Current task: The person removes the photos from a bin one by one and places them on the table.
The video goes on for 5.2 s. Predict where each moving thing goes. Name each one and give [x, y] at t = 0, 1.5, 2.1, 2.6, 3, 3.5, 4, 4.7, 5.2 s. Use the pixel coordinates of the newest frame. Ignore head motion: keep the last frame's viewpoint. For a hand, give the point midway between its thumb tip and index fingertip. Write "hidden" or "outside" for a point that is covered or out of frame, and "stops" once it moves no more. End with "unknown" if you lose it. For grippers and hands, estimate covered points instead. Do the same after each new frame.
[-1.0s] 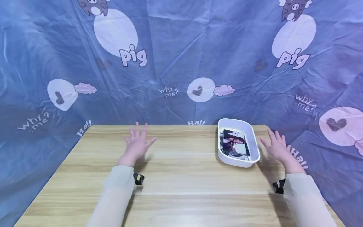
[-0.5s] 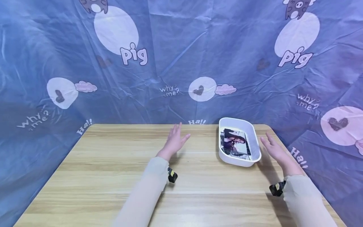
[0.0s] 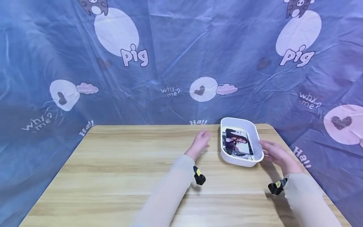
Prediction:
white plastic bin: [241, 143] [211, 145] [181, 155] [178, 156] stops
color photo of long-haired woman on light background: [238, 143] [209, 145] [181, 154] [178, 155] [177, 155] [177, 155] [174, 153] [171, 155] [171, 156]
left hand: [214, 133] [197, 147] [165, 159] [160, 155] stops
right hand: [264, 143] [233, 146] [203, 151] [199, 153] [195, 139] [183, 142] [182, 148] stops

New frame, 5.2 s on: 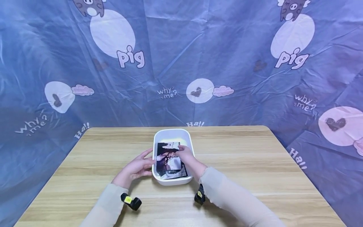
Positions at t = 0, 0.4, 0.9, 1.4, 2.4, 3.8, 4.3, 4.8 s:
color photo of long-haired woman on light background: [168, 158] [168, 159] [169, 159] [169, 159] [167, 150] [201, 138] stops
right hand: [180, 152] [179, 153] [179, 158] [179, 157] [180, 149] [211, 138] [212, 138] [214, 129]

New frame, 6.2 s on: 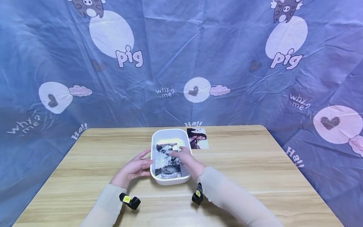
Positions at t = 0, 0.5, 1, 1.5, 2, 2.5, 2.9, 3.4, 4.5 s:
light black-and-white scene photo: [168, 161] [168, 161] [167, 160] [166, 158] [167, 158] [177, 139] [205, 133] [221, 137] [219, 139]
right hand: [178, 152] [177, 156] [177, 156] [178, 154] [177, 154] [190, 137] [217, 131] [233, 136] [230, 138]

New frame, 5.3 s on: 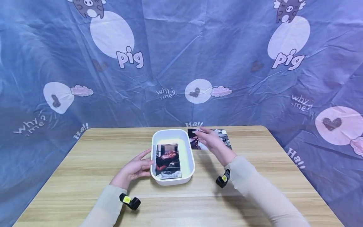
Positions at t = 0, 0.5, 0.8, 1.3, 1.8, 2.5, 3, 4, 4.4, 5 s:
dark photo of red-haired woman: [168, 160] [168, 160] [168, 160] [168, 158] [167, 158] [166, 154] [167, 149] [234, 131] [241, 137] [241, 139]
right hand: [202, 131] [176, 151] [176, 155] [174, 159] [174, 159] [177, 155] [179, 149] [247, 134] [256, 141] [254, 143]

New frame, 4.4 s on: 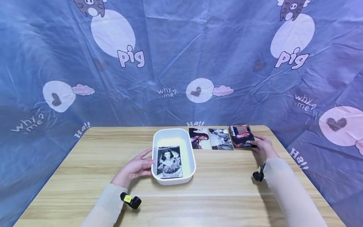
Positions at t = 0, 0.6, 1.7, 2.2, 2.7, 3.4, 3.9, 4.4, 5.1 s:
black-and-white photo of woman in gown: [169, 163] [169, 163] [169, 163] [169, 163] [169, 163] [169, 166] [169, 164] [167, 159] [190, 137]

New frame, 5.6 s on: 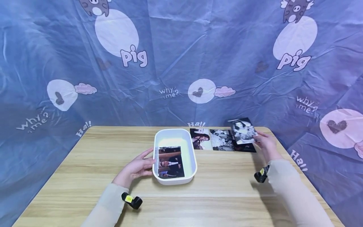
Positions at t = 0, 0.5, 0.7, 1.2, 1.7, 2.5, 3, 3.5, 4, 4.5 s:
black-and-white photo of woman in gown: [243, 131] [265, 139] [265, 141] [262, 141] stops
dark photo of man in suit: [171, 163] [171, 163] [171, 163] [171, 163] [171, 163] [171, 163] [171, 163] [167, 160] [166, 157] [167, 155]
right hand: [258, 135] [283, 145] [283, 147] [280, 146] unknown

